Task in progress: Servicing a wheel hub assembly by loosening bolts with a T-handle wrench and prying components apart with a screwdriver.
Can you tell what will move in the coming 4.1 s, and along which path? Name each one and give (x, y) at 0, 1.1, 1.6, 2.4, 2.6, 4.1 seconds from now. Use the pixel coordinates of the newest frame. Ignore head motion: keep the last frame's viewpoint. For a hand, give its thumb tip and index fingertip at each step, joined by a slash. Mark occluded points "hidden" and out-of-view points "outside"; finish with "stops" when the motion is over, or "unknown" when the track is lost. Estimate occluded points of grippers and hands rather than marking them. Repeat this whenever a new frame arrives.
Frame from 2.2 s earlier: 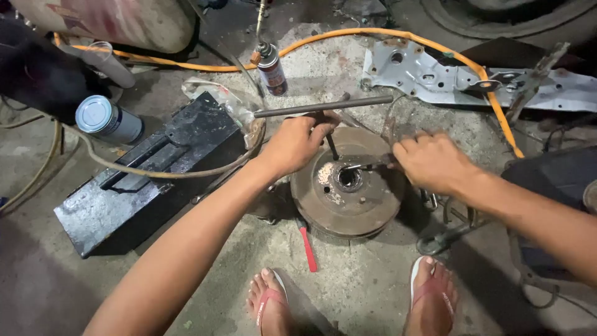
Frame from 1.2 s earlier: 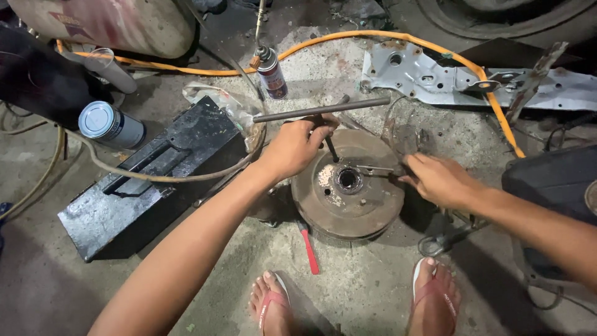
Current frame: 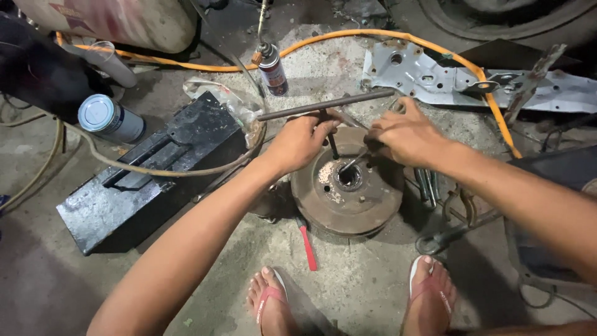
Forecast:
dark-handled screwdriver: (366, 152) hidden (368, 165) (364, 169) (361, 171) hidden
left hand: (330, 125)/(329, 129) (325, 129)/(317, 139) (332, 126)/(332, 130) (332, 124)/(332, 132) (330, 125)/(332, 126) (334, 124)/(337, 119)
right hand: (381, 153)/(381, 144) (369, 170)/(371, 169) (397, 159)/(385, 155) (380, 179)/(381, 172) (378, 176)/(382, 169) (375, 183)/(381, 178)

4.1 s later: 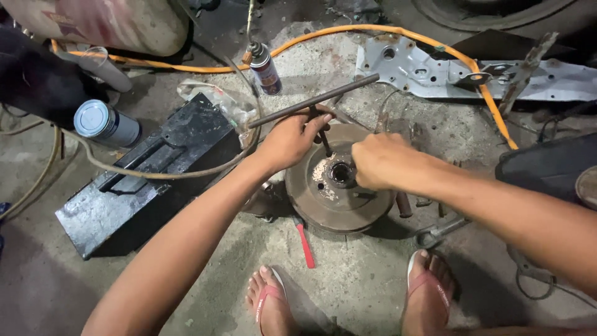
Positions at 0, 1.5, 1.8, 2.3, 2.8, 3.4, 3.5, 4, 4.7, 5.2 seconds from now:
dark-handled screwdriver: hidden (371, 167) (371, 166) (366, 163) (361, 168) hidden hidden hidden (350, 156) (371, 147)
left hand: (321, 121)/(325, 116) (316, 119)/(318, 120) (313, 119)/(316, 119) (316, 120)/(317, 121) (319, 118)/(318, 122) (319, 119)/(318, 122) (322, 118)/(319, 121) (323, 121)/(320, 127) (336, 122)/(332, 123) (340, 126)/(330, 122)
right hand: (366, 178)/(372, 174) (380, 184)/(377, 174) (383, 175)/(380, 170) (374, 174)/(374, 166) (370, 182)/(381, 174) (368, 185)/(367, 183) (366, 184)/(367, 181) (357, 177)/(330, 160) (361, 180)/(347, 164) (369, 170)/(371, 151)

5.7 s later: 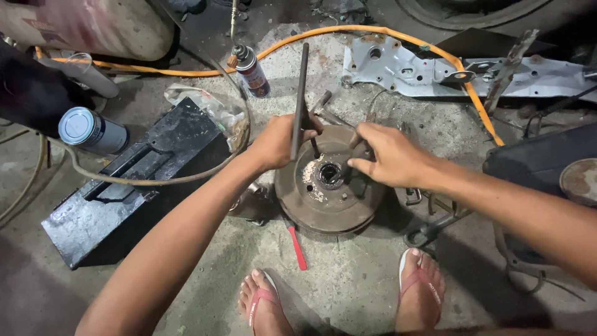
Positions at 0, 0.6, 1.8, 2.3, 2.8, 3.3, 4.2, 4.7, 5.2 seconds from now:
dark-handled screwdriver: (354, 147) (347, 151) (357, 156) (336, 162) (347, 174) (348, 159) (363, 153) (349, 147) (344, 164)
left hand: (317, 133)/(324, 129) (316, 129)/(320, 132) (316, 128)/(319, 128) (313, 127)/(317, 124) (310, 124)/(314, 124) (312, 124)/(317, 123) (310, 125)/(314, 123) stops
right hand: (356, 168)/(358, 150) (352, 173)/(352, 151) (354, 157)/(363, 142) (348, 179)/(324, 155) (353, 186)/(352, 174) (354, 172)/(349, 150) (369, 150)/(374, 136) (356, 162)/(353, 149) (346, 180)/(347, 164)

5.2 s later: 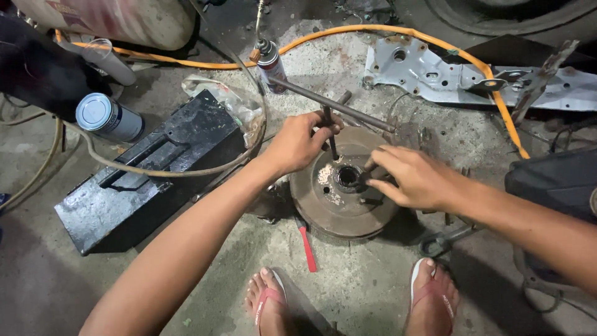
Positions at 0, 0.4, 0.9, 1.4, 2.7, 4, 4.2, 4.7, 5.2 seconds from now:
T-handle wrench: (327, 112) (327, 108) (326, 110) (326, 108) (329, 107) (327, 110) (326, 112) (326, 84) (344, 116)
dark-handled screwdriver: (367, 170) (364, 175) (367, 174) (369, 175) (367, 174) (402, 175) (411, 168) (428, 166) (419, 164)
left hand: (334, 129)/(337, 127) (335, 127)/(337, 126) (333, 128)/(337, 126) (333, 127)/(337, 125) (337, 128)/(341, 125) (335, 131)/(339, 128) (332, 130)/(337, 129) (339, 106)/(343, 106) (353, 138)/(358, 138)
right hand: (368, 186)/(370, 170) (370, 187)/(370, 174) (371, 182)/(371, 169) (373, 188)/(377, 173) (371, 189)/(365, 166) (418, 164)/(419, 163) (436, 173)/(419, 163) (457, 160)/(436, 159) (430, 168)/(429, 154)

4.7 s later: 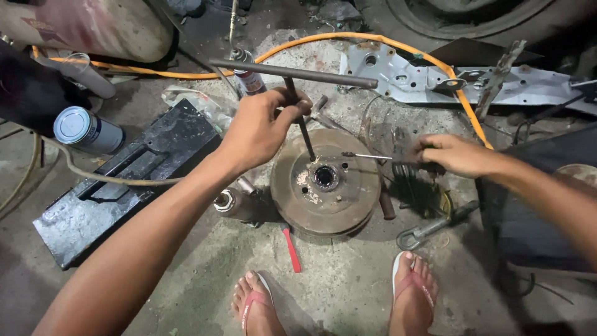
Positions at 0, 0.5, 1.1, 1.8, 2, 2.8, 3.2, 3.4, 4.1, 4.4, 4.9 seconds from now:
T-handle wrench: (290, 86) (305, 113) (307, 118) (313, 130) (316, 129) (330, 133) (311, 124) (306, 125) (294, 119) (298, 107) (307, 90)
dark-handled screwdriver: (398, 161) (388, 159) (382, 161) (373, 168) (375, 169) (380, 167) (384, 171) (387, 163) (397, 179) stops
left hand: (303, 105)/(309, 106) (313, 132)/(320, 133) (315, 144)/(324, 145) (315, 156)/(323, 157) (321, 154)/(326, 154) (330, 158)/(340, 156) (317, 154)/(324, 149) (313, 149)/(324, 147) (309, 141)/(313, 139) (317, 120)/(318, 121) (331, 111)/(330, 108)
right hand: (423, 153)/(406, 153) (397, 162)/(397, 148) (390, 172)/(399, 165) (397, 182)/(387, 174) (398, 173)/(383, 169) (384, 162)/(391, 173) (395, 177)/(410, 185) (409, 172)/(392, 156) (414, 189)/(407, 172) (402, 189)/(403, 174) (406, 190)/(400, 174)

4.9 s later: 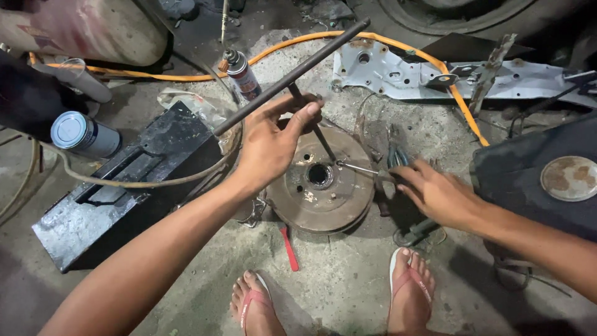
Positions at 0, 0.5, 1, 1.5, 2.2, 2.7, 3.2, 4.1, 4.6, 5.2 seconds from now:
T-handle wrench: (295, 91) (300, 100) (310, 107) (339, 140) (314, 123) (321, 122) (321, 116) (294, 82) (268, 127) (266, 120)
dark-handled screwdriver: (386, 175) (389, 176) (400, 175) (406, 153) (411, 154) (413, 147) (415, 145) (406, 157) (358, 184) (341, 188)
left hand: (319, 110)/(319, 107) (325, 124)/(325, 117) (332, 131)/(332, 120) (346, 153)/(361, 139) (342, 142)/(344, 121) (341, 145)/(333, 151) (339, 143)/(342, 128) (307, 107)/(311, 98) (280, 140)/(283, 133) (275, 126)/(278, 124)
right hand: (400, 187)/(394, 171) (403, 189)/(393, 169) (416, 190)/(408, 174) (429, 169)/(412, 145) (426, 157)/(420, 147) (433, 148)/(424, 136) (430, 145)/(423, 135) (419, 140)/(412, 141) (368, 187)/(361, 179) (348, 192)/(343, 172)

